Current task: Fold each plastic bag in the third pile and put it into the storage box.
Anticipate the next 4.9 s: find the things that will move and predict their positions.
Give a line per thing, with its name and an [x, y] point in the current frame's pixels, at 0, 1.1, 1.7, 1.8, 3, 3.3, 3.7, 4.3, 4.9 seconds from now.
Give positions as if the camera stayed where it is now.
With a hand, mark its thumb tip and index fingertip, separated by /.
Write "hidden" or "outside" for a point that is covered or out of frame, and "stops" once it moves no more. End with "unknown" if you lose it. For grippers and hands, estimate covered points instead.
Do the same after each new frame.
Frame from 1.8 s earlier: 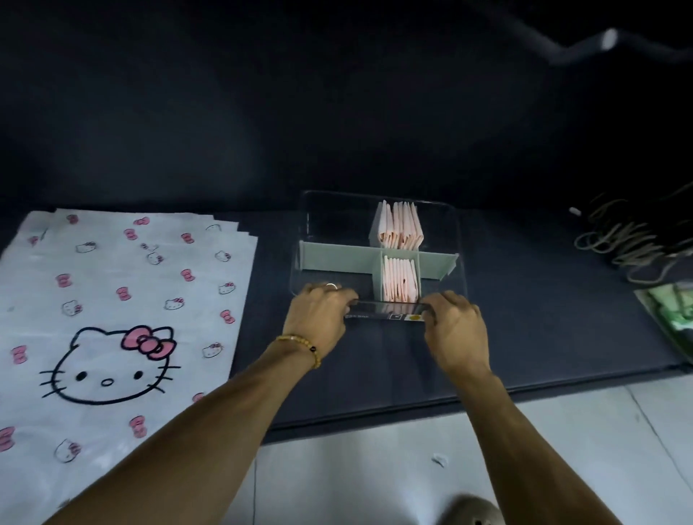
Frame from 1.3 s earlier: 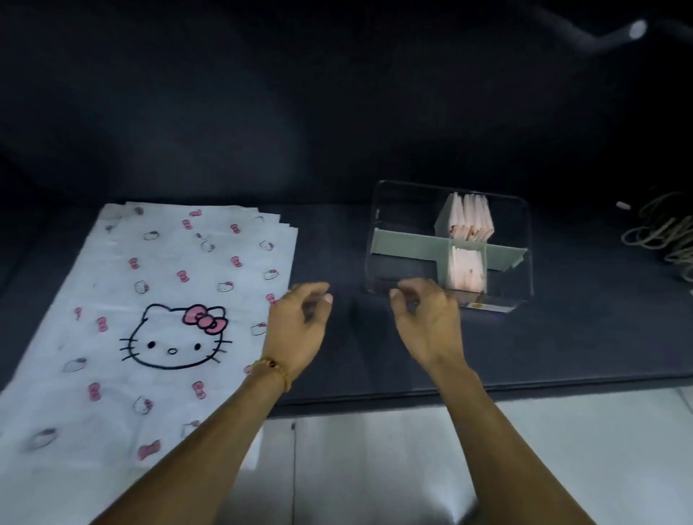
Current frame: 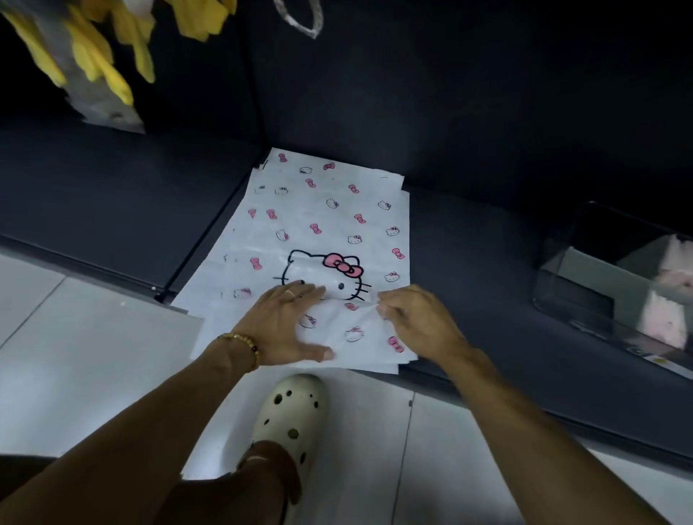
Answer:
white Hello Kitty plastic bag: [323, 268] [434, 315] [438, 325] [439, 324] [435, 329] [437, 329] [436, 328] [435, 328] [437, 335]
left hand: [332, 353]/[324, 285] [405, 321]/[385, 334] [368, 300]/[345, 284] [369, 298]/[351, 291] [397, 344]/[405, 317] [403, 348]/[399, 316] [400, 348]/[397, 313] [409, 371]/[413, 326] [371, 309]/[361, 321]
right hand: [384, 305]/[381, 318] [501, 367]/[488, 364] [521, 328]/[520, 340] [522, 345]/[518, 355] [517, 341]/[516, 358] [419, 346]/[424, 321] [454, 370]/[460, 333] [476, 397]/[469, 368] [511, 352]/[509, 355]

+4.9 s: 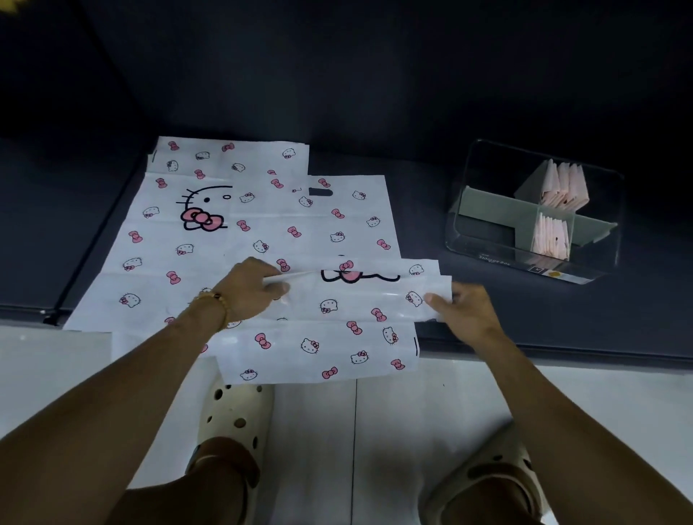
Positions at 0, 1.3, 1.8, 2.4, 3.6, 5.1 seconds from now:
white Hello Kitty plastic bag: [355, 294] [354, 284] [353, 285] [346, 289] [389, 295] [396, 291]
left hand: [286, 283]/[276, 297] [316, 289]/[312, 254] [312, 290]/[308, 256] [301, 330]/[320, 297] [369, 282]/[351, 295] [396, 282]/[403, 241]
right hand: [428, 294]/[427, 297] [381, 273]/[388, 250] [388, 287]/[390, 256] [324, 335]/[327, 307] [415, 294]/[412, 316] [417, 331]/[425, 288]

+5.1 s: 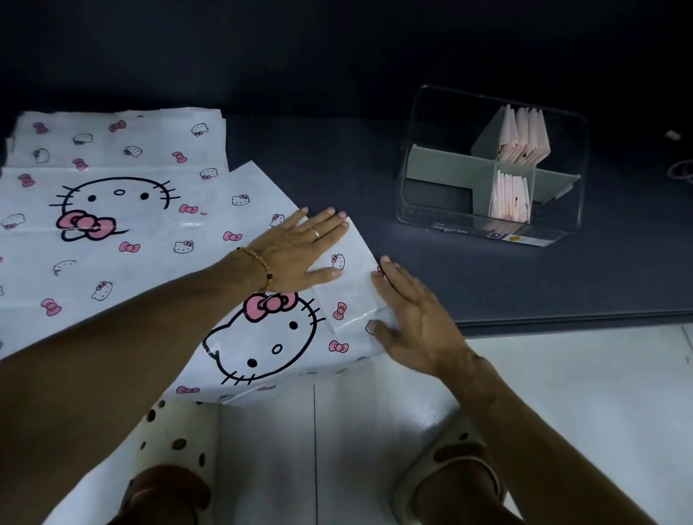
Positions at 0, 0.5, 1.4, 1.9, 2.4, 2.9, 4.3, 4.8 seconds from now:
white Hello Kitty plastic bag: [341, 277] [333, 278] [335, 261] [343, 262] [332, 261] [344, 246] [446, 151] [450, 150]
left hand: [340, 267]/[346, 217] [327, 312]/[327, 298] [305, 241]/[284, 240] [324, 264]/[345, 237] [319, 245]/[313, 228] [339, 235]/[332, 230] [399, 215]/[396, 204] [276, 357]/[266, 321]
right hand: [368, 321]/[374, 270] [348, 304]/[354, 297] [357, 254]/[360, 231] [362, 260]/[362, 228] [362, 259]/[364, 230] [372, 243]/[377, 222] [450, 156]/[466, 144] [335, 311]/[361, 304]

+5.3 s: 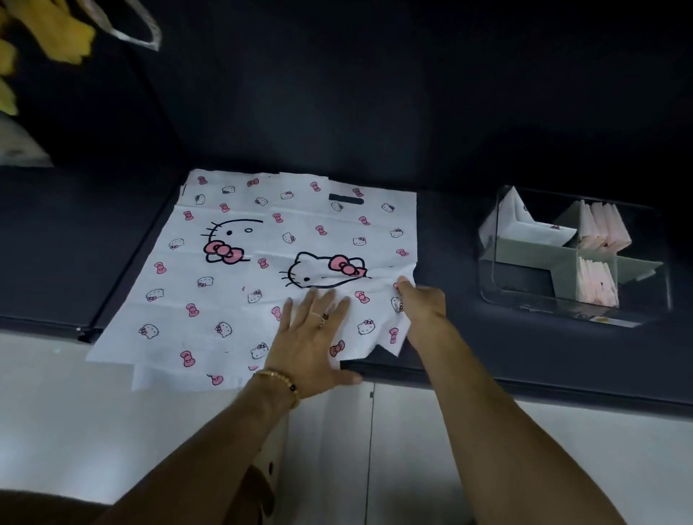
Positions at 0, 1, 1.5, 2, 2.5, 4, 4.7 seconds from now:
white Hello Kitty plastic bag: [330, 271] [385, 311] [383, 298] [369, 301] [371, 299] [371, 287] [381, 320]
left hand: [361, 371]/[344, 292] [315, 305]/[324, 312] [311, 294]/[305, 297] [299, 301]/[284, 298] [337, 315]/[332, 290] [362, 339]/[360, 307] [311, 296]/[306, 311]
right hand: [397, 281]/[395, 295] [463, 313]/[459, 325] [454, 305]/[451, 307] [449, 305]/[457, 318] [455, 298]/[461, 303] [414, 331]/[410, 316] [454, 330]/[452, 335]

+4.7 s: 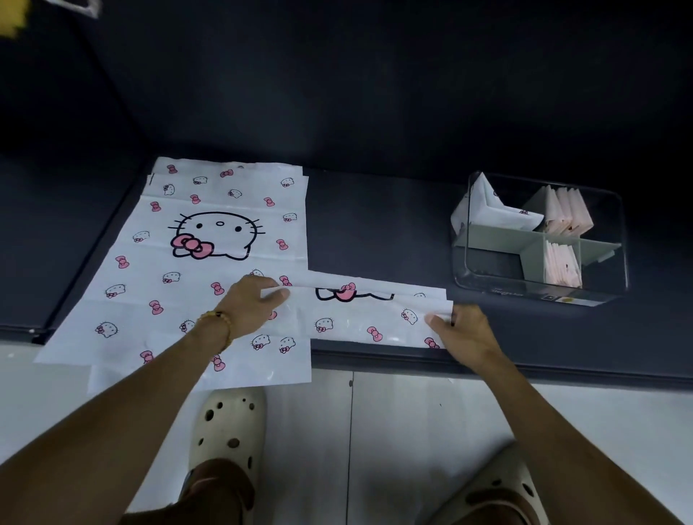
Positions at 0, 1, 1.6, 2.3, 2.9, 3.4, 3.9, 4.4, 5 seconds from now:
white Hello Kitty plastic bag: [357, 310] [357, 305] [361, 306] [354, 303] [355, 281] [339, 304] [330, 304] [357, 307] [358, 305]
left hand: [286, 288]/[281, 303] [320, 306]/[324, 273] [319, 309]/[314, 273] [302, 335]/[318, 300] [327, 321]/[323, 320] [322, 311]/[307, 326] [323, 312]/[303, 282] [345, 310]/[349, 278] [373, 319]/[370, 274]
right hand: [430, 316]/[428, 322] [432, 301]/[441, 314] [345, 313]/[350, 280] [381, 326]/[377, 305] [364, 316]/[365, 330] [374, 301]/[384, 319] [357, 288]/[375, 297] [373, 335]/[403, 304] [375, 339]/[403, 301]

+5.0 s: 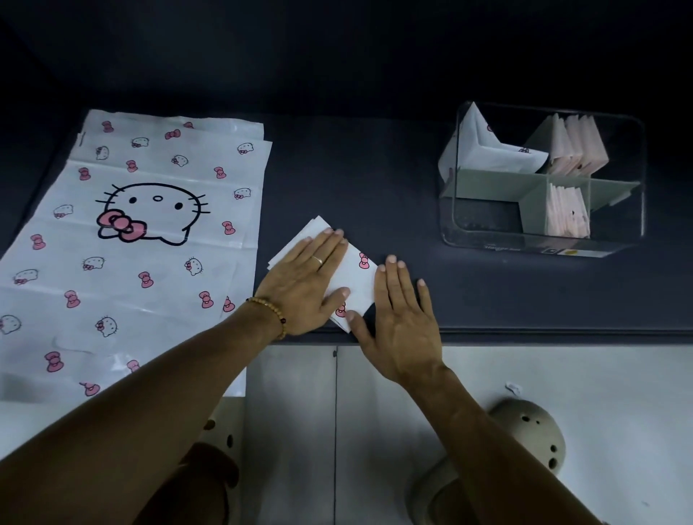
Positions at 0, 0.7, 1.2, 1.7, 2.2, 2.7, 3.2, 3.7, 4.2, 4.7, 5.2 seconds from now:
white Hello Kitty plastic bag: [486, 152] [486, 152] [486, 152] [486, 152] [486, 152] [486, 152] [486, 152] [486, 152] [486, 152] [472, 143] [462, 135]
white Hello Kitty plastic bag: [330, 273] [342, 309] [340, 287] [338, 282] [342, 281] [333, 283] [335, 288] [379, 276] [570, 195] [557, 132] [484, 131]
left hand: [348, 288]/[343, 237] [350, 325]/[347, 278] [318, 283]/[306, 295] [325, 289]/[339, 261] [351, 285]/[358, 254] [311, 287]/[319, 253] [334, 284]/[318, 254] [372, 271]/[365, 261] [510, 157]/[514, 119] [466, 146]/[460, 140] [472, 145]/[472, 133]
right hand: [350, 311]/[382, 265] [379, 356]/[368, 315] [365, 281]/[384, 300] [358, 268]/[380, 270] [373, 283]/[370, 249] [372, 282]/[371, 249] [370, 283]/[379, 248] [412, 255]/[402, 273] [610, 194]/[594, 206] [580, 125]/[580, 154] [486, 115]/[486, 149]

